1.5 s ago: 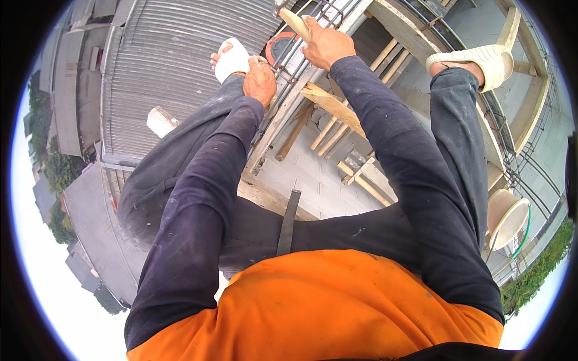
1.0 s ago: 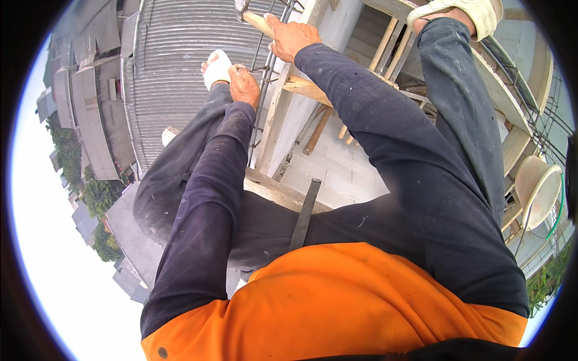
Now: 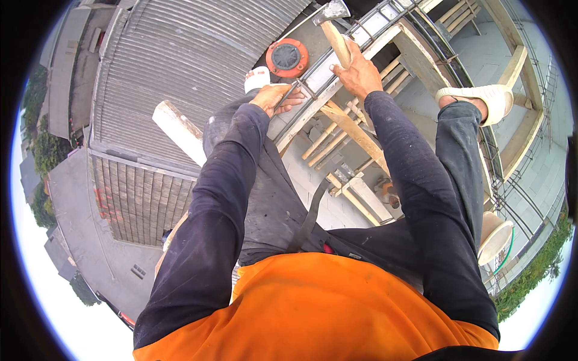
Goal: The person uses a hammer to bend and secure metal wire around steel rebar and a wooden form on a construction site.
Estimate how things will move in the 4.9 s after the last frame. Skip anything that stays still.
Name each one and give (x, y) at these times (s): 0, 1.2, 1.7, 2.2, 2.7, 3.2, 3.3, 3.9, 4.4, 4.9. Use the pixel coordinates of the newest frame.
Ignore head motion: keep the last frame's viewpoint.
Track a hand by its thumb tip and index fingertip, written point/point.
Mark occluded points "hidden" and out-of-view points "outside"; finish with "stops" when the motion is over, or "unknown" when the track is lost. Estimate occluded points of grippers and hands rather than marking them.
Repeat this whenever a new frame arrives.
wooden-handled hatchet hammer: (338, 43) (317, 39) (297, 58) (291, 72) (260, 42) (242, 32) (240, 41) (253, 48) (258, 52) (274, 62)
left hand: (295, 87)/(297, 89) (314, 95)/(315, 95) (312, 94)/(314, 93) (314, 96)/(316, 95) (315, 96)/(317, 95) (313, 95)/(316, 96) (315, 95)/(316, 96) (305, 89)/(313, 97) (306, 88)/(315, 98) (315, 98)/(317, 100)
right hand: (332, 67)/(346, 39) (314, 59)/(324, 33) (313, 52)/(309, 44) (290, 55)/(289, 49) (279, 40)/(286, 29) (180, 5)/outside (188, 6)/outside (205, 10)/outside (211, 23)/(219, 7) (236, 44)/(237, 30)

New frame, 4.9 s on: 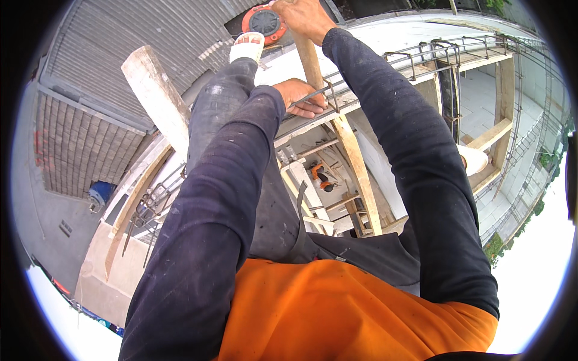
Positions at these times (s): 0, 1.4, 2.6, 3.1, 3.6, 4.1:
right hand: (273, 6)/outside (262, 11)/(262, 10) (261, 14)/outside (266, 7)/outside (268, 10)/outside (271, 7)/outside

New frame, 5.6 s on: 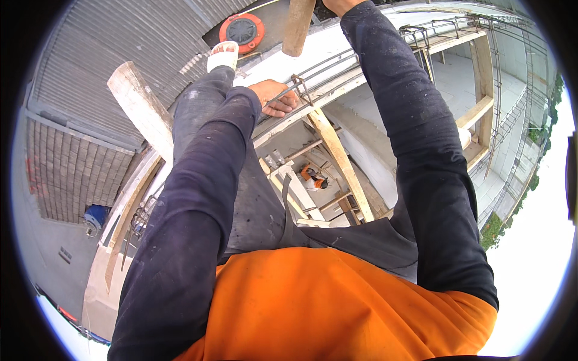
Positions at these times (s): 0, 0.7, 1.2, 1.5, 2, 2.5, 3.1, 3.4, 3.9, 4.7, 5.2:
wooden-handled hatchet hammer: (299, 20) (375, 120) (343, 124) (337, 122) (349, 116) (340, 50) (264, 26) (259, 36) (274, 45) (264, 39) (273, 38)
left hand: (292, 98)/(292, 100) (302, 114)/(275, 92) (301, 114)/(274, 89) (300, 114)/(274, 87) (306, 120)/(287, 92) (324, 112)/(315, 112) (327, 111)/(325, 108) (326, 107)/(325, 104) (327, 109)/(323, 106) (328, 109)/(327, 106) (313, 116)/(311, 120)
right hand: outside (375, 97)/(378, 92) (338, 106)/(345, 102) (331, 109)/(338, 105) (343, 100)/(354, 89) (321, 56)/(334, 36) outside outside (244, 20)/(253, 16) outside outside

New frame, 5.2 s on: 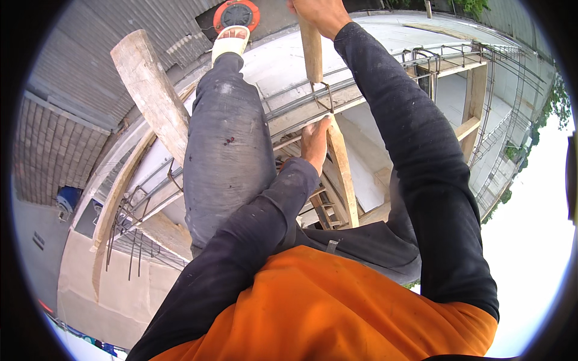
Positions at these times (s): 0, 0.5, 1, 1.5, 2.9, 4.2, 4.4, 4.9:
wooden-handled hatchet hammer: (311, 38) (340, 39) (383, 71) (375, 69) (333, 51) (342, 63) (339, 57) (338, 54)
left hand: (327, 121)/(320, 123) (315, 116)/(307, 108) (318, 111)/(312, 100) (324, 112)/(314, 96) (327, 112)/(318, 98) stops
right hand: outside outside (372, 23)/(372, 11) (351, 24)/(349, 10) (321, 58)/(318, 53) (323, 68)/(326, 61) (322, 64)/(325, 56) (321, 64)/(321, 55)

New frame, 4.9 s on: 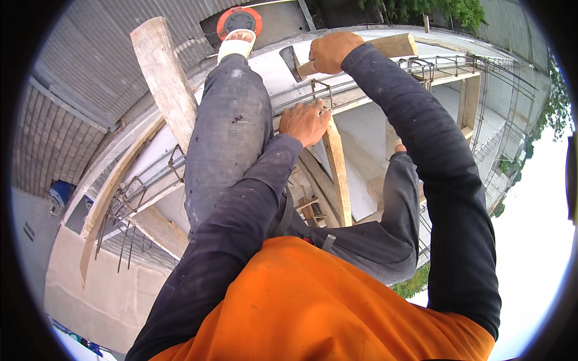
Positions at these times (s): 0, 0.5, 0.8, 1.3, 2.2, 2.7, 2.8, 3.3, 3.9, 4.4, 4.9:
wooden-handled hatchet hammer: (338, 58) (340, 61) (341, 63) (344, 64) (350, 64) (346, 64) (342, 63) stops

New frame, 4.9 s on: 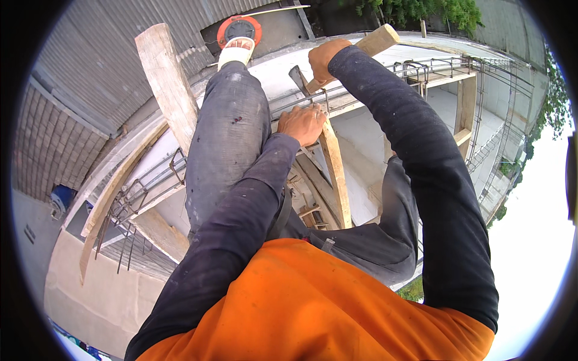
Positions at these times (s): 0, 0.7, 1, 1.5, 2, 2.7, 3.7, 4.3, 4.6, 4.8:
wooden-handled hatchet hammer: (340, 65) (336, 57) (342, 66) (338, 64) (337, 59) (351, 61) (445, 247) (441, 233) stops
left hand: (321, 117)/(318, 107) (323, 117)/(318, 106) (322, 117)/(318, 108) (324, 117)/(318, 108) (324, 115)/(318, 106) (309, 109)/(306, 109) (343, 57)/(353, 54) (339, 89)/(359, 83) (340, 86)/(360, 84) unknown
right hand: (323, 71)/(327, 66) (318, 66)/(322, 59) (326, 74)/(330, 71) (320, 73)/(323, 65) (322, 68)/(328, 62) (348, 72)/(346, 51) (459, 249)/(457, 236) (448, 233)/(441, 222) stops

